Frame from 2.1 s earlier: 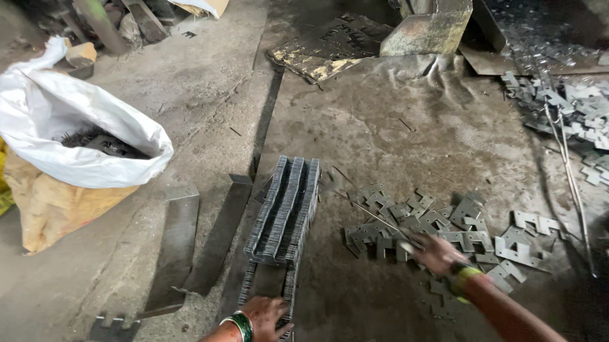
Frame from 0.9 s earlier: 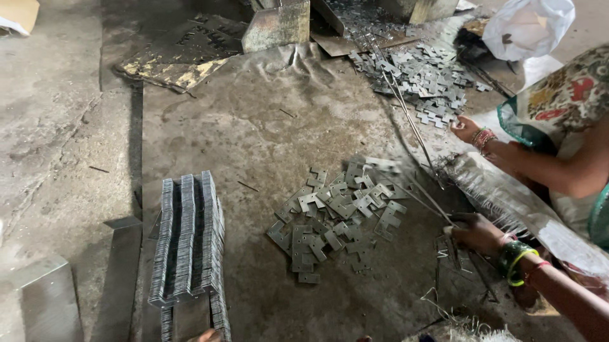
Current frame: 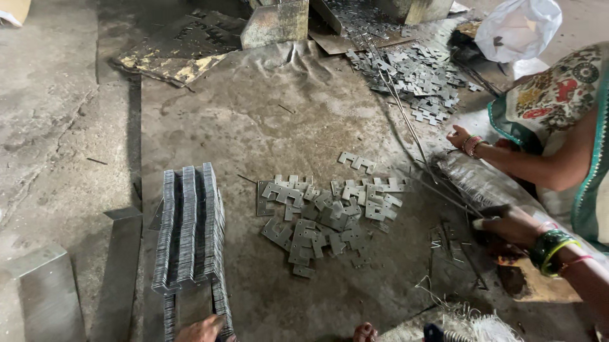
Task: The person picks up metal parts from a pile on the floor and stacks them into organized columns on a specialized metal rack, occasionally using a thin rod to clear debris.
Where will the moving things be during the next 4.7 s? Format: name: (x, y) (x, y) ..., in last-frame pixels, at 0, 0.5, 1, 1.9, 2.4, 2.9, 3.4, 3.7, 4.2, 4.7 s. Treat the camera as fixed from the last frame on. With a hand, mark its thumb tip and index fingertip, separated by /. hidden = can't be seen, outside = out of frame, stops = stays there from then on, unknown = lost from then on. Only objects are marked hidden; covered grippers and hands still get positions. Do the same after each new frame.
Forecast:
thin bent metal rod: (447, 195) (440, 182) (397, 207) hidden hidden (419, 249) (347, 217) (377, 250) (422, 204) (422, 204)
left hand: (237, 336)/(226, 314) (236, 337)/(225, 316) (235, 337)/(224, 317) outside/(225, 323) outside/(254, 338) outside outside outside outside (316, 268)/(308, 260)
right hand: (467, 221)/(469, 216) (451, 210)/(454, 201) (409, 226)/(409, 212) (439, 265)/(432, 242) (475, 321)/(478, 294) (439, 305)/(439, 272) (358, 267)/(362, 247) (399, 306)/(399, 280) (447, 267)/(448, 244) (337, 233)/(329, 216)

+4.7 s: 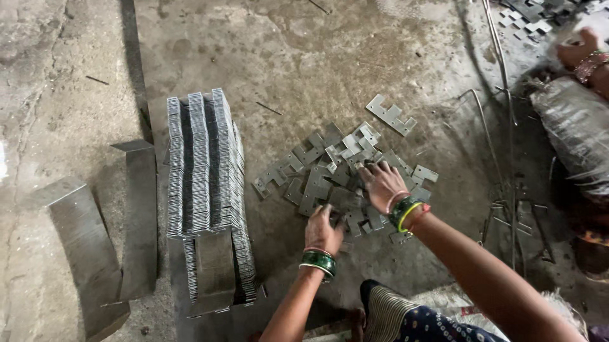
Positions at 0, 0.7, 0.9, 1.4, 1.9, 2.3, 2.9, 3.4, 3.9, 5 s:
bunch of E-shaped metal plates: (333, 217) (323, 249) (325, 252) (317, 253) (305, 252) (311, 251) (324, 263) (328, 260) (320, 257) (328, 257)
left hand: (344, 221)/(335, 211) (299, 234)/(302, 227) (302, 237)/(315, 231) (296, 238)/(317, 236) (284, 241)/(305, 237) (286, 242)/(305, 235) (307, 244)/(312, 237) (313, 252)/(314, 242) (297, 245)/(308, 241) (316, 248)/(327, 242)
right hand: (373, 183)/(365, 162) (388, 202)/(392, 173) (394, 213)/(393, 180) (391, 233)/(366, 213) (363, 235)/(335, 222) (348, 224)/(341, 203) (366, 215)/(356, 192) (392, 188)/(404, 169) (388, 191)/(365, 162) (391, 219)/(381, 196)

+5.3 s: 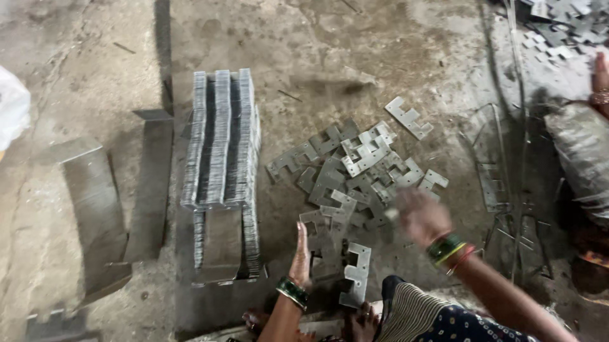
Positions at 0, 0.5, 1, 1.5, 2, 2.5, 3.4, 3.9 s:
bunch of E-shaped metal plates: (325, 249) (327, 247) (329, 256) (324, 255) (328, 234) (324, 229) (310, 247) (319, 259)
left hand: (295, 234)/(304, 223) (303, 226)/(313, 225) (297, 225)/(325, 225) (309, 232)/(319, 217) (319, 224)/(327, 217) (330, 231)/(336, 219) (295, 234)/(309, 227) (296, 235)/(308, 228)
right hand: (400, 210)/(405, 193) (433, 191)/(452, 181) (372, 238)/(345, 229) (352, 262)/(355, 233) (409, 214)/(399, 199) (189, 72)/(152, 38) (380, 261)/(358, 249) (427, 242)/(400, 228)

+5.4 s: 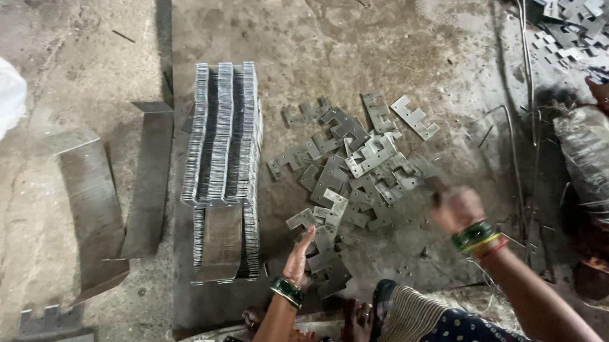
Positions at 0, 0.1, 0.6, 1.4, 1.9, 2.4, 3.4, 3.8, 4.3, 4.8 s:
left hand: (307, 233)/(313, 226) (305, 233)/(309, 225) (285, 232)/(286, 219) (296, 231)/(308, 224) (288, 231)/(304, 227) (293, 226)/(294, 212) (300, 235)/(304, 229) (309, 235)/(314, 229) (307, 235)/(317, 228) (291, 232)/(302, 224)
right hand: (443, 199)/(437, 185) (414, 209)/(404, 197) (384, 230)/(366, 218) (340, 248)/(347, 215) (371, 224)/(361, 202) (275, 73)/(261, 43) (381, 225)/(393, 192) (364, 231)/(364, 209) (374, 216)/(379, 188) (392, 193)/(378, 169)

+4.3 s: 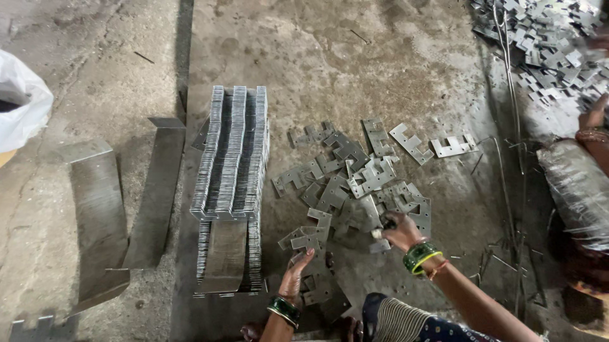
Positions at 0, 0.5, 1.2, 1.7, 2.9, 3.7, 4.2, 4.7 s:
bunch of E-shaped metal plates: (320, 280) (319, 278) (318, 269) (317, 270) (309, 271) (317, 269) (347, 252) (334, 266)
left hand: (305, 253)/(314, 247) (289, 250)/(299, 242) (299, 247)/(304, 242) (304, 249)/(319, 252) (285, 247)/(290, 242) (312, 260)/(318, 261) (331, 273)/(338, 249) (333, 283)/(316, 252)
right hand: (371, 236)/(376, 209) (389, 215)/(375, 192) (416, 227)/(435, 215) (400, 220)/(394, 197) (415, 280)/(401, 269) (380, 262)/(361, 238) (367, 277)/(372, 227) (347, 278)/(343, 258)

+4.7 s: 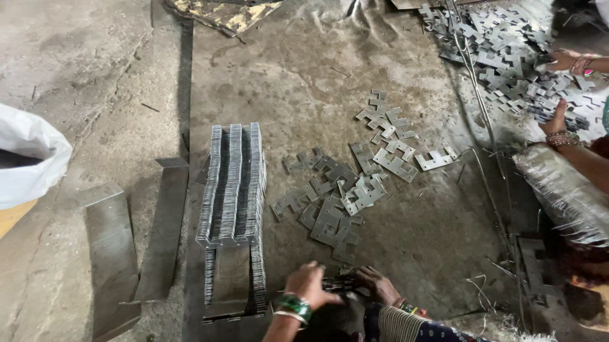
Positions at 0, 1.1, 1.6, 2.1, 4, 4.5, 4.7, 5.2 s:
bunch of E-shaped metal plates: (338, 284) (348, 284) (343, 287) (350, 286) (350, 291) (260, 260) (236, 258) (225, 254)
left hand: (338, 301)/(319, 273) (319, 272)/(315, 253) (301, 270)/(322, 253) (352, 311)/(333, 261) (339, 296)/(342, 270) (260, 276)/(256, 248) (231, 273)/(237, 238) (302, 257)/(296, 242)
right hand: (351, 295)/(345, 276) (357, 292)/(358, 263) (360, 295)/(362, 263) (367, 298)/(370, 264) unknown

